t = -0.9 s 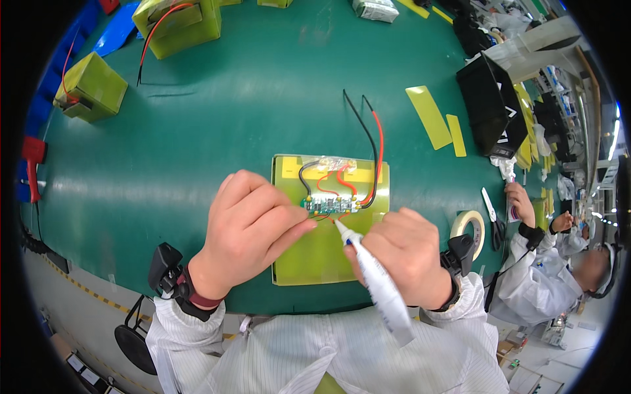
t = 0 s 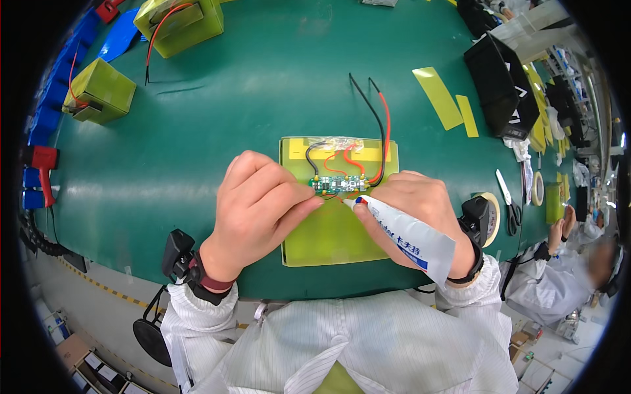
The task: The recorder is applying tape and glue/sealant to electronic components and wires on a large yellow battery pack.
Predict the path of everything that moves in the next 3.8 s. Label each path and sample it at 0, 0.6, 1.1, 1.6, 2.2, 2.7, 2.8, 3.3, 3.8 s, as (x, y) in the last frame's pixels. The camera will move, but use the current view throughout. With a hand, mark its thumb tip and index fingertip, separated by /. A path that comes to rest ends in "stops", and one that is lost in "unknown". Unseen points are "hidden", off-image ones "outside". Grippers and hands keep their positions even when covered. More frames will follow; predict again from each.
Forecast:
white glue tube: (406, 236) (414, 237) (422, 224) (423, 232) (462, 164) (537, 199) (540, 191) (517, 160) (538, 177)
left hand: (310, 202)/(301, 193) (314, 202)/(305, 194) (309, 206)/(304, 199) (308, 215)/(302, 205) (303, 203)/(297, 198) (277, 185)/(273, 187) (278, 181)/(273, 185) (273, 173)/(270, 174) (276, 175)/(269, 178)
right hand: (359, 217)/(370, 212) (365, 215)/(373, 213) (371, 209)/(383, 214) (371, 217)/(380, 215) (438, 156)/(432, 198) (532, 180)/(517, 195) (535, 173)/(523, 185) (514, 146)/(505, 153) (524, 153)/(512, 162)

